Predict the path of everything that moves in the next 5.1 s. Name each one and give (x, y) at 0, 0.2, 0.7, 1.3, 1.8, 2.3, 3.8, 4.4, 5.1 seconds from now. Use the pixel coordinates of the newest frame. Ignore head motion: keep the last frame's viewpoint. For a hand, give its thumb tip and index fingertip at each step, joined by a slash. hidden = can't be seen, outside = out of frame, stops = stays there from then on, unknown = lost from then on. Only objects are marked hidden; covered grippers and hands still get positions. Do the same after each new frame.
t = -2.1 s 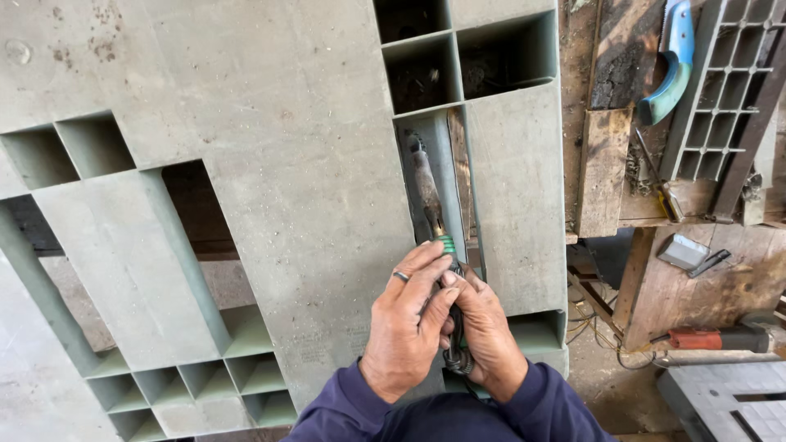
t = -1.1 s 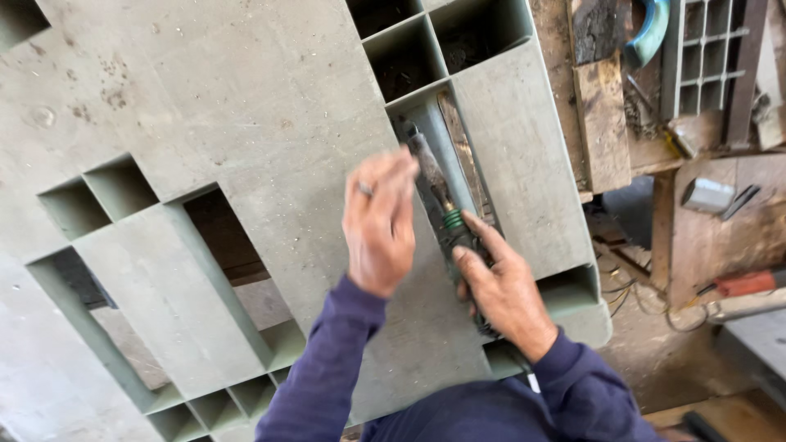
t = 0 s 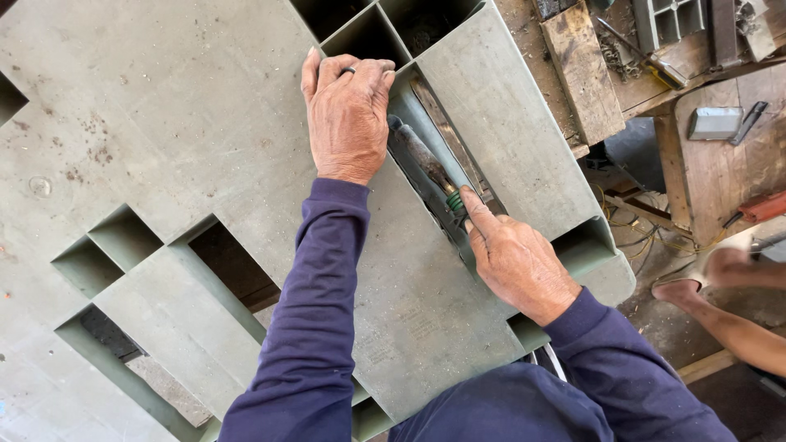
soldering iron with green and black handle: (456, 201) (459, 204) (464, 208) (464, 209) (476, 219) (468, 211) (460, 203) (457, 204) (476, 221)
right hand: (471, 229)/(467, 188) (473, 236)/(471, 192) (480, 241)/(479, 194) (478, 242)/(477, 195) (488, 254)/(487, 204) (480, 238)/(478, 193) (477, 236)/(476, 186) (473, 234)/(474, 189) (487, 255)/(486, 204)

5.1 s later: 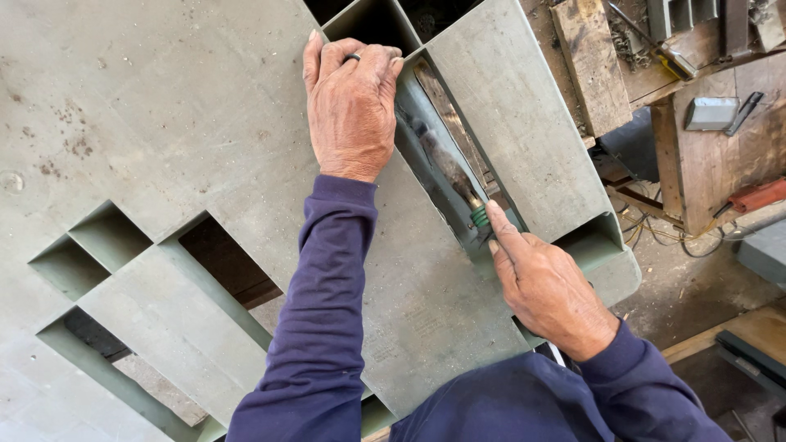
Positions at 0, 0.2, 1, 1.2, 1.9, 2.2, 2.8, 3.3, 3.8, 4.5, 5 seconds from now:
soldering iron with green and black handle: (481, 216) (477, 207) (474, 208) (473, 203) (471, 206) (464, 209) (468, 209) (472, 221) (464, 205) (478, 216) (476, 211)
right hand: (492, 250)/(491, 198) (489, 242)/(490, 193) (489, 246)/(487, 193) (485, 240)/(486, 188) (484, 235)/(486, 194) (476, 241)/(474, 190) (484, 241)/(482, 188) (488, 252)/(484, 204) (476, 239)/(474, 185) (489, 248)/(492, 197) (490, 240)/(489, 196)

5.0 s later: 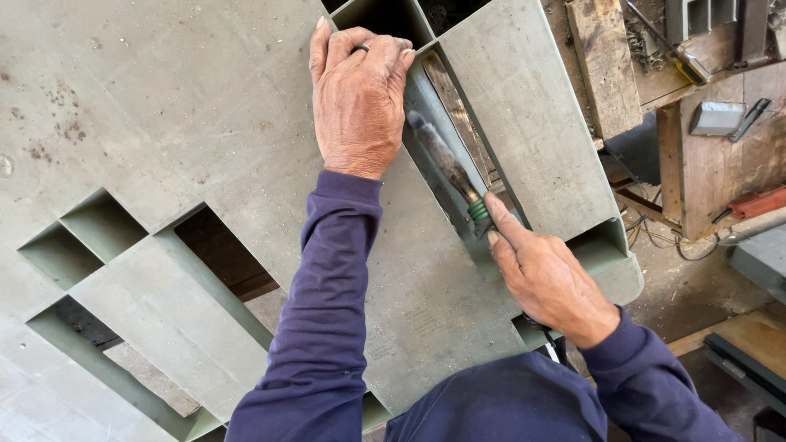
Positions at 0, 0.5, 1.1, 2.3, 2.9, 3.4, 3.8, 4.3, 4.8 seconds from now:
soldering iron with green and black handle: (479, 210) (500, 234) (499, 229) (477, 225) (476, 224) (497, 213) (495, 215) (488, 212) (479, 205)
left hand: (413, 48)/(406, 46) (415, 46)/(408, 31) (419, 42)/(410, 30) (501, 251)/(482, 261) (512, 252)/(477, 247) (559, 236)/(511, 241) (552, 240)/(508, 244) (541, 232)/(499, 236) (528, 229)/(487, 236)
right hand: (492, 241)/(493, 196) (522, 286)/(507, 244) (509, 276)/(511, 226) (497, 272)/(487, 223) (477, 134)/(471, 129) (479, 115)/(477, 113) (479, 123)/(480, 121) (477, 125)/(470, 120) (469, 107)/(474, 109)

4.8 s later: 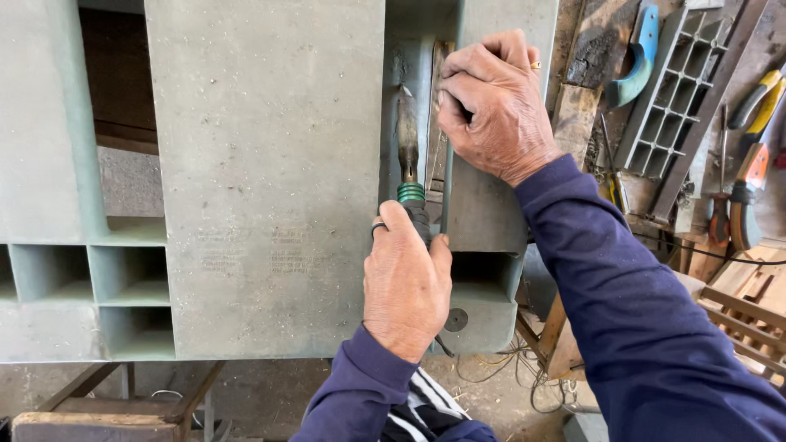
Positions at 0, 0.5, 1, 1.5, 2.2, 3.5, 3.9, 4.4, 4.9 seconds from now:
soldering iron with green and black handle: (411, 193) (411, 188) (410, 195) (404, 219) (410, 224) (424, 210) (422, 211) (421, 219) (419, 219)
left hand: (440, 241)/(402, 227) (442, 233)/(405, 217) (439, 241)/(398, 229) (434, 266)/(396, 248) (434, 263)/(387, 244) (451, 236)/(403, 229) (449, 236)/(403, 230) (447, 247)/(400, 238) (443, 248)/(398, 236)
right hand: (453, 102)/(456, 105) (451, 95)/(452, 97) (449, 100)/(446, 97) (471, 130)/(460, 123) (471, 164)/(456, 153) (464, 170)/(449, 161) stops

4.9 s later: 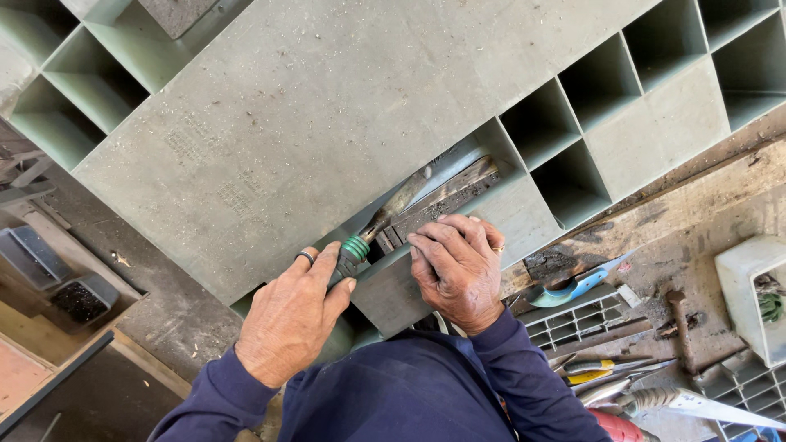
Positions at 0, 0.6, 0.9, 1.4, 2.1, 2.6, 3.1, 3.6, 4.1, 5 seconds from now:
soldering iron with green and black handle: (356, 247) (352, 243) (364, 241) (373, 232) (366, 235) (359, 241) (352, 247) stops
left hand: (350, 283)/(332, 240) (346, 274)/(327, 238) (364, 269)/(342, 241) (373, 264)/(351, 242) (364, 269)/(342, 251) (351, 275)/(334, 238) (344, 279)/(326, 247) stops
right hand: (414, 250)/(412, 237) (417, 252)/(414, 239) (421, 248)/(419, 236) (433, 242)/(429, 230) (427, 246)/(423, 235) (421, 247)/(417, 237) stops

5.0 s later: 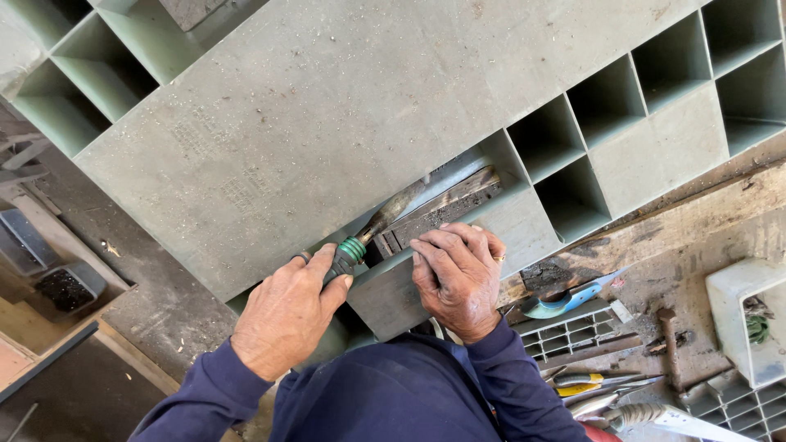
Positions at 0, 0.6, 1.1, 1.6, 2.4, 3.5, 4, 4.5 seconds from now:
left hand: (345, 281)/(325, 246) (337, 292)/(331, 265) (341, 284)/(321, 248) (340, 283)/(319, 246) (343, 279)/(322, 244) (337, 283)/(322, 250) (338, 291)/(320, 256) (339, 285)/(320, 249)
right hand: (416, 255)/(414, 243) (416, 254)/(414, 244) (415, 254)/(414, 244) (414, 255)/(413, 243) (442, 227)/(448, 216) (445, 224)/(449, 222) stops

